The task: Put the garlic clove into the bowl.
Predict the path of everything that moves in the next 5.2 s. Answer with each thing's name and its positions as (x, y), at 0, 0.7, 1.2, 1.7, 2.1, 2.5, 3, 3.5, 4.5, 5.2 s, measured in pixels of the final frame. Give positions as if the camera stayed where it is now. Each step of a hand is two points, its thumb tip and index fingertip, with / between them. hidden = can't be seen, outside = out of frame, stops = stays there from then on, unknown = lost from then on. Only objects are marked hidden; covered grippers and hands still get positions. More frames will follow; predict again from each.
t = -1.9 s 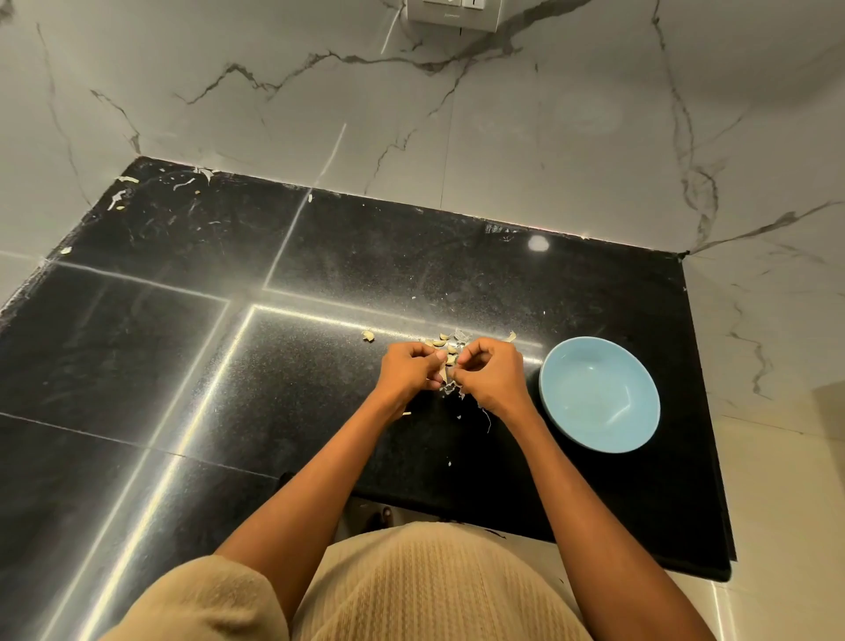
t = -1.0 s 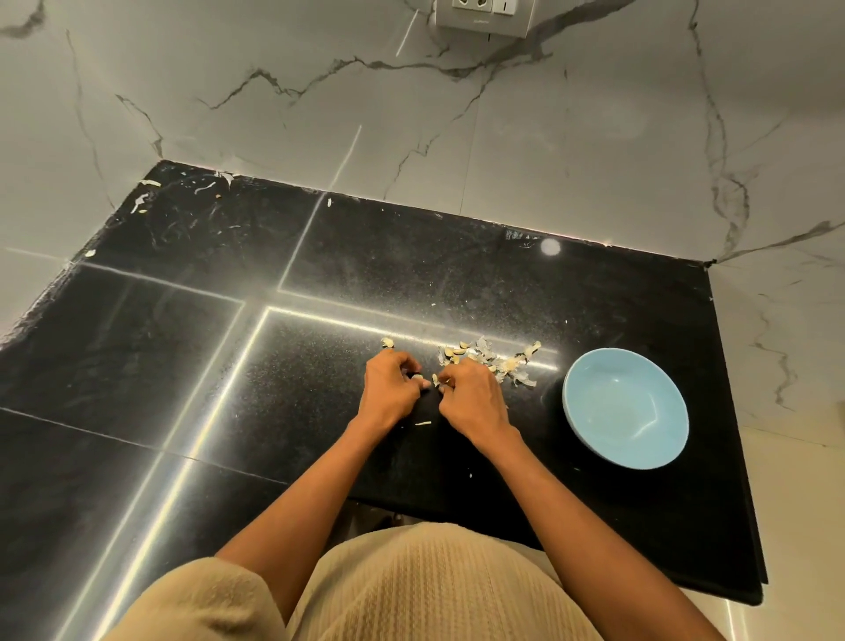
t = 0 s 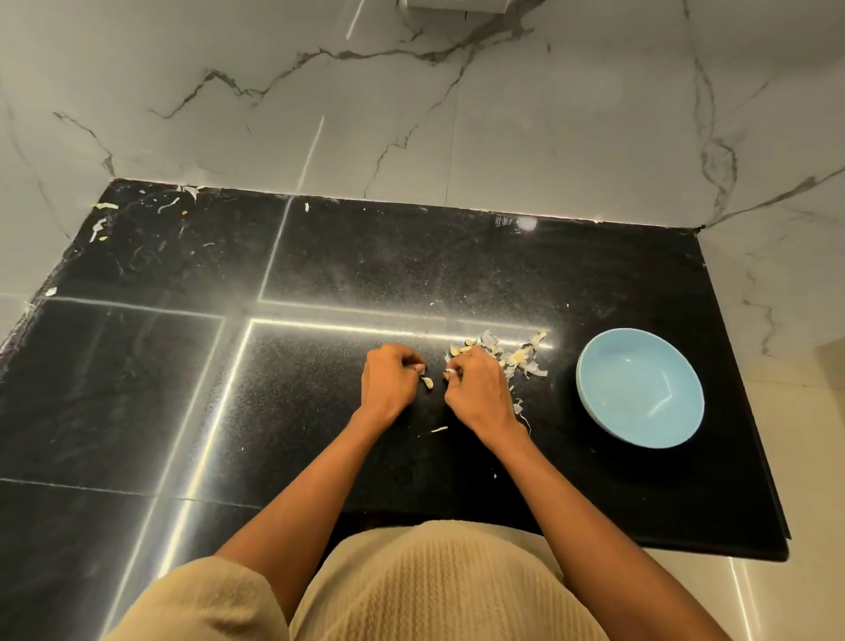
bunch of garlic cloves: (446, 362) (443, 367) (439, 364) (437, 364) (447, 360) (451, 355) (469, 353) (449, 362) (438, 367) (428, 366)
pile of papery garlic skins: (512, 357) (512, 357) (512, 357) (512, 357) (512, 357) (505, 359) (511, 356) (516, 353) (502, 354) (534, 361)
left hand: (413, 369)/(424, 366) (428, 385)/(429, 362) (432, 392)/(425, 361) (426, 383)/(433, 354) (443, 374)/(442, 365) (442, 366)/(447, 354) (448, 359)/(459, 356) (435, 360)/(448, 354) (434, 372)/(441, 349) (485, 394)/(481, 376)
right hand: (452, 373)/(450, 375) (465, 379)/(457, 362) (463, 382)/(459, 364) (464, 372)/(460, 353) (466, 372)/(454, 368) (519, 350)/(511, 348) (494, 360)/(488, 349) (463, 367)/(463, 369) (514, 364)/(498, 347) (506, 381)/(486, 369)

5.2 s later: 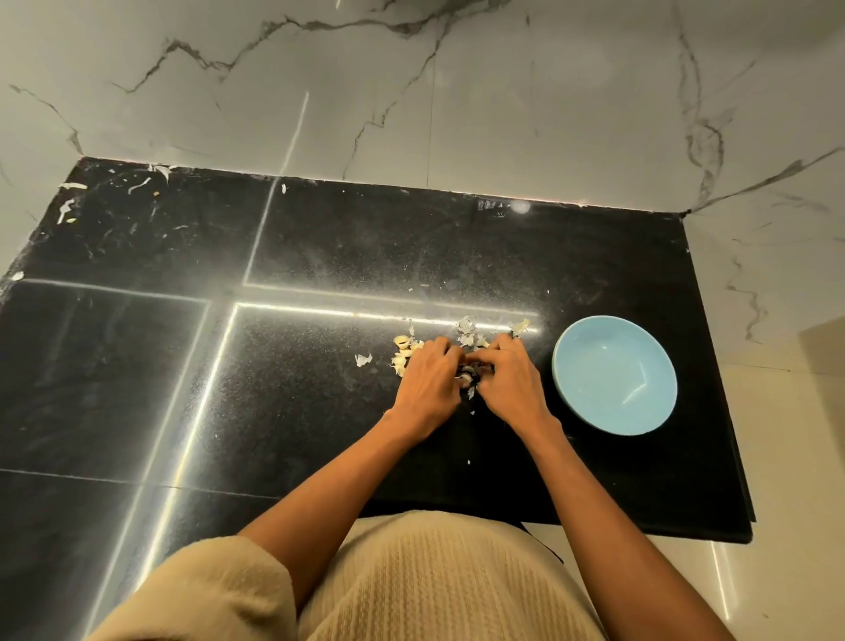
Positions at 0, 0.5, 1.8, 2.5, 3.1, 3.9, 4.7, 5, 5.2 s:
single garlic clove: hidden (431, 374) (420, 366) (455, 351) (472, 349) (480, 340) (483, 337) (493, 337) (492, 335)
left hand: (461, 381)/(457, 363) (415, 361)/(416, 345) (406, 383)/(416, 368) (450, 354)/(453, 358) (475, 357)/(479, 356) (477, 341)/(480, 339) (477, 340)/(481, 336) (484, 340)/(488, 337) (482, 343)/(488, 332)
right hand: (482, 368)/(463, 357) (455, 377)/(446, 360) (431, 374)/(428, 373) (465, 352)/(464, 345) (480, 351)/(480, 342) (493, 342)/(484, 343) (492, 341)/(486, 341) (498, 339)/(493, 339) (498, 336)/(492, 341)

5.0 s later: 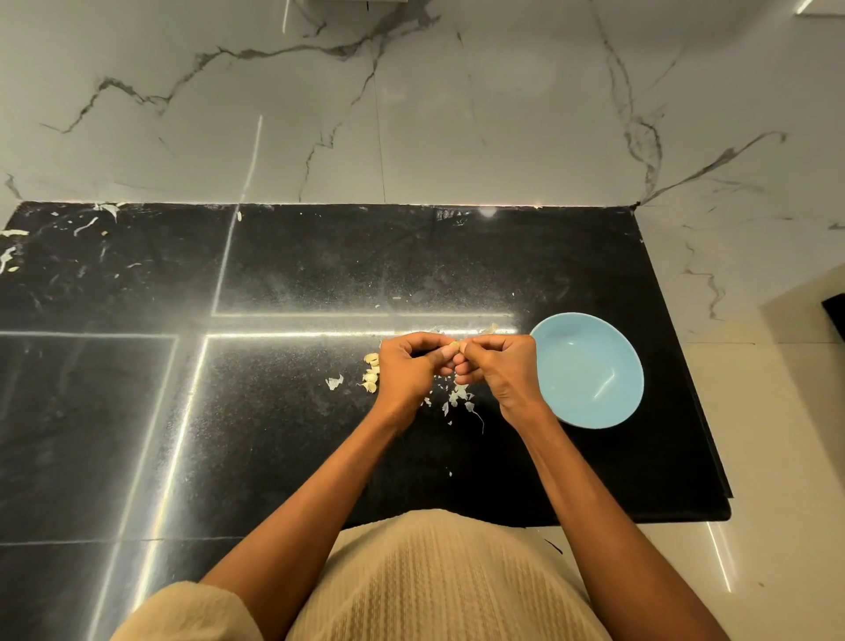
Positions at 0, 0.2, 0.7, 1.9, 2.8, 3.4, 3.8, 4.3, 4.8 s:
single garlic clove: (459, 346) (458, 344) (461, 343) (447, 348) (424, 348) (420, 353) (427, 355) (438, 346) (448, 347)
left hand: (451, 350)/(455, 346) (449, 353)/(454, 341) (457, 347)/(458, 341) (444, 350)/(446, 349) (426, 349)/(428, 346) (415, 356)/(420, 353) (424, 355)/(427, 353) (441, 345)/(442, 347) (449, 342)/(449, 347)
right hand: (464, 347)/(458, 348) (464, 345)/(458, 351) (462, 343)/(458, 347) (448, 354)/(448, 346) (484, 359)/(473, 342) (476, 362)/(463, 362) (487, 362)/(470, 333) (451, 350)/(446, 341) (455, 354)/(445, 349)

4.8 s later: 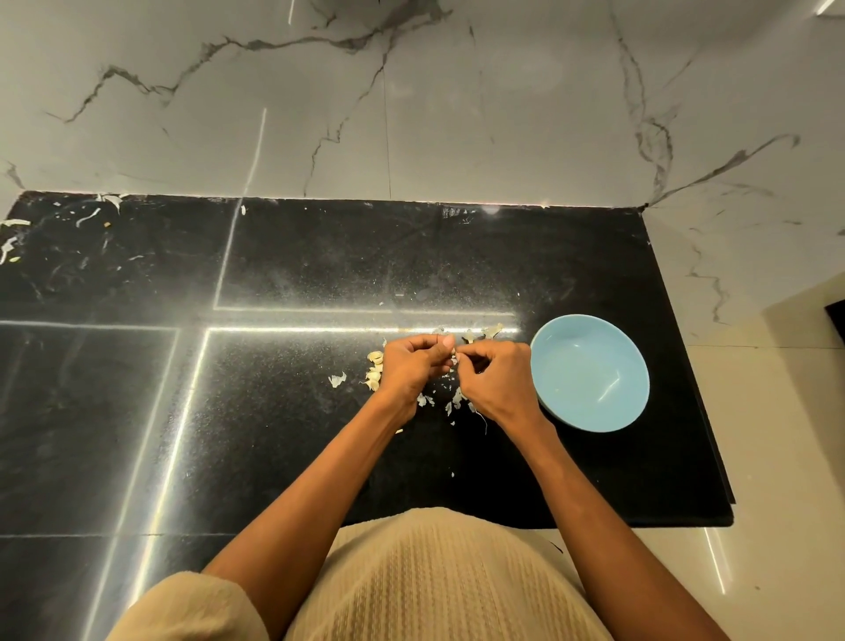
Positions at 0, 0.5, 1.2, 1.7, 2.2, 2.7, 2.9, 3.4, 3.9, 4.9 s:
single garlic clove: (453, 348) (457, 346) (467, 342) (476, 342) (465, 342) (461, 338) (455, 338) (456, 339) (458, 345) (446, 328)
left hand: (454, 342)/(454, 347) (458, 341)/(456, 349) (450, 347)/(453, 349) (457, 362)/(458, 344) (460, 350)/(461, 341) (451, 343)/(455, 338) (449, 342)/(452, 340) (450, 341)/(450, 338) (452, 348)/(452, 342) (443, 329)/(449, 319)
right hand: (461, 354)/(451, 350) (458, 352)/(452, 350) (469, 344)/(464, 341) (479, 340)/(476, 337) (469, 342)/(464, 337) (470, 340)/(466, 335) (464, 339)/(459, 335) (461, 340)/(455, 342) (465, 347)/(460, 344) (466, 338)/(462, 339)

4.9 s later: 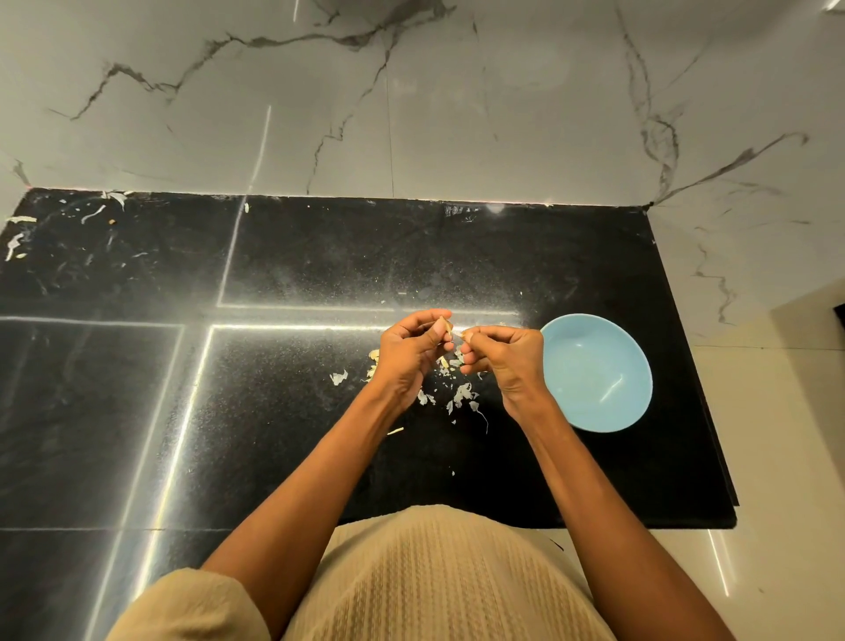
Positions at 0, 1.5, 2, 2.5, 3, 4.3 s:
single garlic clove: (448, 326) (458, 346) stops
left hand: (444, 327)/(450, 317) (452, 351)/(456, 347) (455, 345)/(456, 339) stops

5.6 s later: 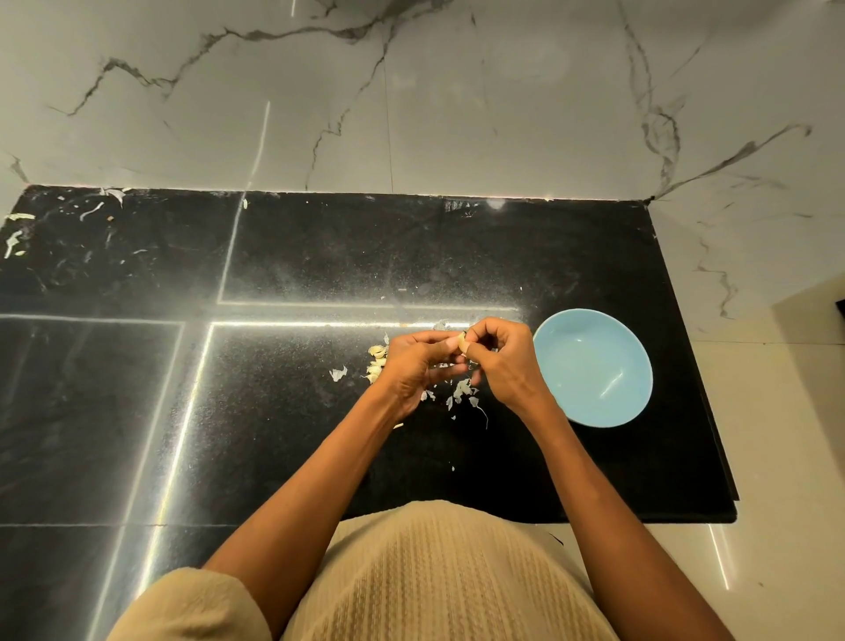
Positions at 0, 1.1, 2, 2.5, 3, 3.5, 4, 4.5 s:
single garlic clove: (463, 342) (450, 331) (453, 338) (456, 333) (456, 336) (454, 333) (460, 341) (459, 343)
left hand: (459, 347)/(463, 342) (447, 333)/(451, 334) (452, 331)/(456, 342) (451, 331)/(454, 332) (450, 332)/(460, 340) (454, 330)/(455, 332) (459, 335)/(461, 335) (458, 337)/(460, 336)

